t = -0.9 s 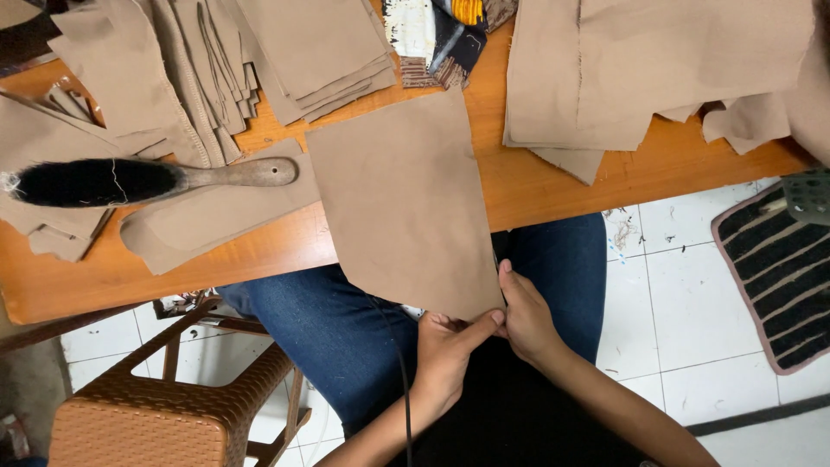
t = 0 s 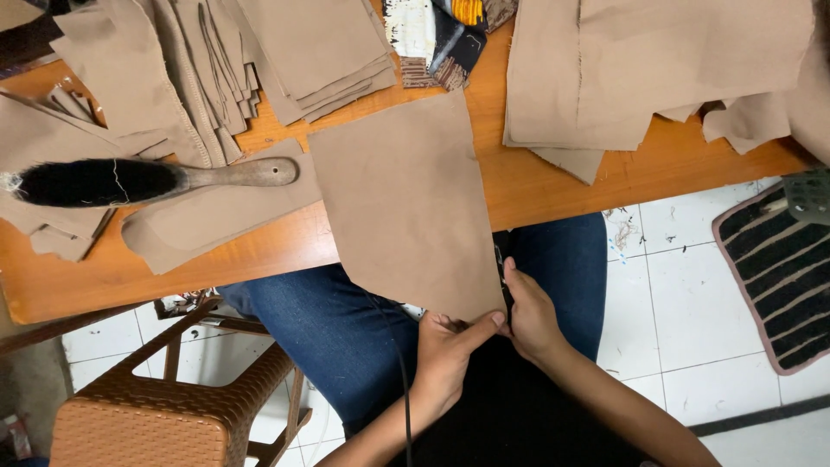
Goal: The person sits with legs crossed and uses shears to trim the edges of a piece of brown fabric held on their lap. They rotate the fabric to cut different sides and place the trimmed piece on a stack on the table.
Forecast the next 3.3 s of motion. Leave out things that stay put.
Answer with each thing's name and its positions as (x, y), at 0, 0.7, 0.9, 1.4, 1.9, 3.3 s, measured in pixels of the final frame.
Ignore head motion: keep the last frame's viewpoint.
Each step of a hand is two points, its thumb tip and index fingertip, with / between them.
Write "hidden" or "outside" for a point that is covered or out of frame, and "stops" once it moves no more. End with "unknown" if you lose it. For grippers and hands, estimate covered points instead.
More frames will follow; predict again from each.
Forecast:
left hand: (503, 315)/(498, 296) (502, 320)/(493, 289) (503, 319)/(493, 288) stops
right hand: (510, 259)/(482, 287) (508, 255)/(471, 266) (509, 258)/(478, 270) (508, 257)/(472, 266) (506, 256)/(468, 263) (509, 250)/(475, 260)

